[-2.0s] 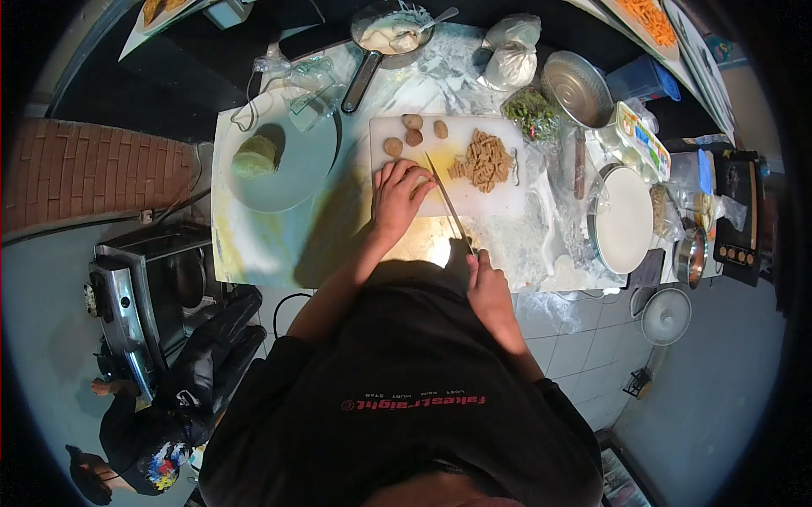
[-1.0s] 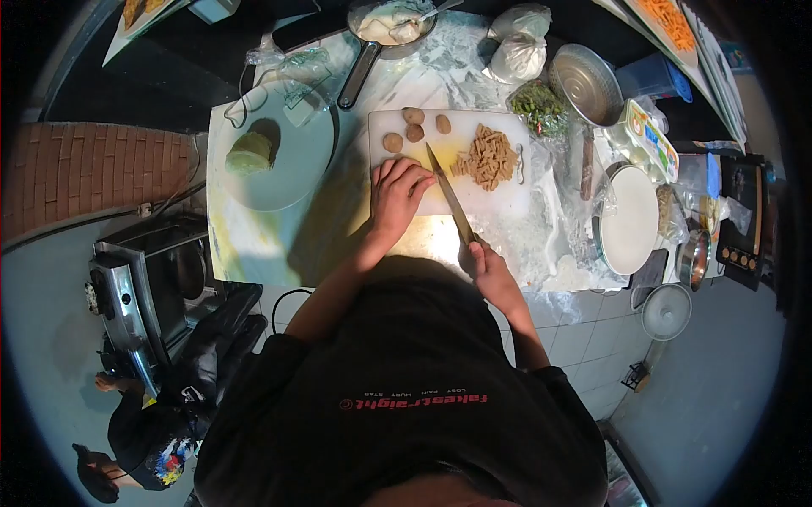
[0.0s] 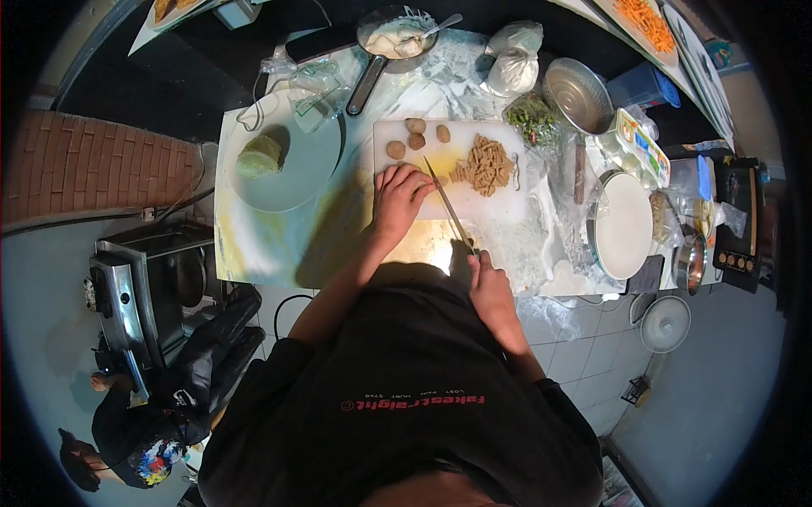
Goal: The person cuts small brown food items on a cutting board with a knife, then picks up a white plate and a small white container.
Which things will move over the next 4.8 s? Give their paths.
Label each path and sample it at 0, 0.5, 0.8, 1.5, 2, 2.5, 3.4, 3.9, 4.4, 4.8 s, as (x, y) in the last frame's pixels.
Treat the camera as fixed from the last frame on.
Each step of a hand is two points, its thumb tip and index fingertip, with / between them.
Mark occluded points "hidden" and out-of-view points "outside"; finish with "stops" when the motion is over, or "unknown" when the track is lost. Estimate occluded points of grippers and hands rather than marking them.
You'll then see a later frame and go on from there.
left hand: (432, 188)/(427, 183) (432, 188)/(427, 182) (432, 188)/(427, 183) (431, 188)/(428, 184) (433, 189)/(427, 184) (431, 188)/(428, 183) (414, 197)/(410, 184) (406, 185)/(407, 179) (428, 185)/(429, 172) (432, 188)/(428, 178)
right hand: (471, 258)/(478, 259) (469, 258)/(478, 259) (468, 257)/(478, 259) (469, 251)/(476, 257) (467, 252)/(475, 256) (485, 266)/(492, 270) (478, 261)/(483, 265) (471, 262)/(474, 267) (484, 260)/(484, 266) (477, 260)/(478, 261)

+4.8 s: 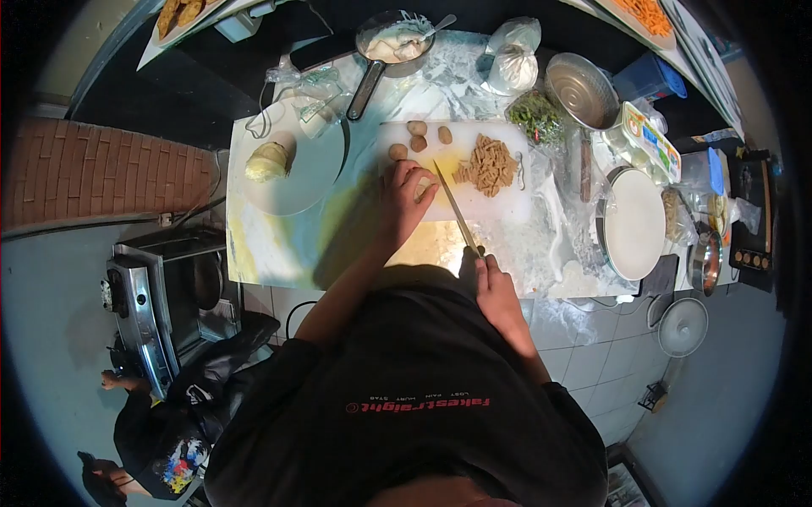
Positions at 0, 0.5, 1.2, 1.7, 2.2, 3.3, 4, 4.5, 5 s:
right hand: (480, 260)/(482, 262) (476, 258)/(483, 261) (473, 259)/(482, 261) (467, 257)/(477, 261) (480, 250)/(484, 254) (466, 248)/(477, 249) (472, 250)/(480, 253) (466, 247)/(475, 245) (482, 253)/(489, 256)

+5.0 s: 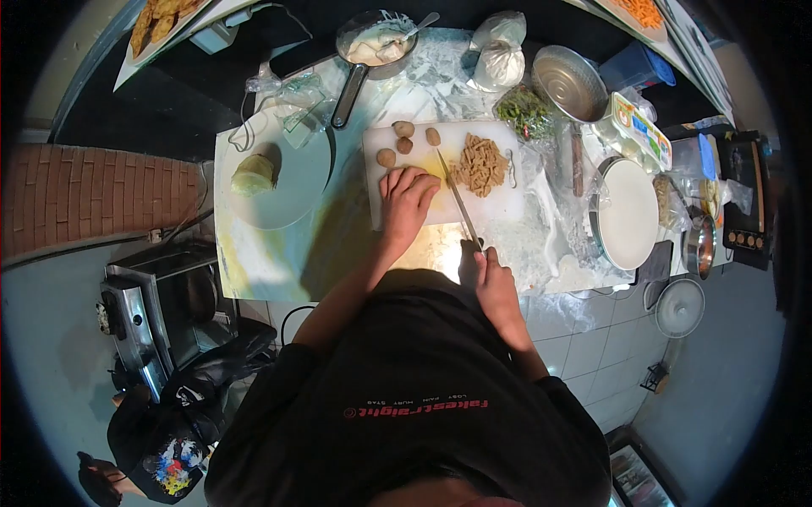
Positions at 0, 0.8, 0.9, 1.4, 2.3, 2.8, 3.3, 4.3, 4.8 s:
kitchen knife with black handle: (463, 209) (461, 213) (453, 213) (458, 215) (458, 216) (452, 217) (453, 220) (458, 223) (465, 238)
left hand: (436, 191)/(434, 184) (409, 203)/(404, 188) (407, 204)/(403, 191) (403, 198)/(401, 185) (427, 199)/(430, 185) (421, 194)/(423, 186) (426, 196)/(426, 189) (432, 197)/(429, 188) (426, 197)/(428, 182)
right hand: (477, 254)/(485, 256) (479, 258)/(487, 263) (475, 260)/(483, 265) (475, 259)/(482, 264) (475, 258)/(479, 264) (471, 260)/(476, 265) (472, 261)/(477, 266) (472, 265)/(480, 264) (475, 279)/(472, 275)

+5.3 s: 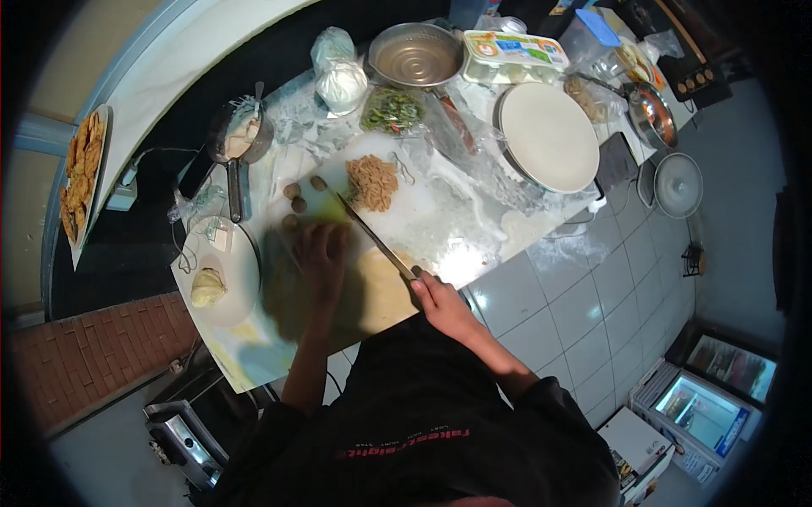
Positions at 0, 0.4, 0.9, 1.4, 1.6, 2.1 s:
kitchen knife with black handle: (382, 245) (393, 233) (432, 191) (470, 189) stops
left hand: (339, 234)/(333, 226) (344, 236)/(326, 223) (325, 243)/(316, 227) (402, 211)/(402, 205) (509, 180)/(495, 164) (521, 154)/(496, 124)
right hand: (413, 284)/(416, 277) (432, 267)/(441, 257) (467, 220)/(478, 203) (569, 88)/(566, 84) (551, 76)/(550, 77) (552, 83)/(549, 86)

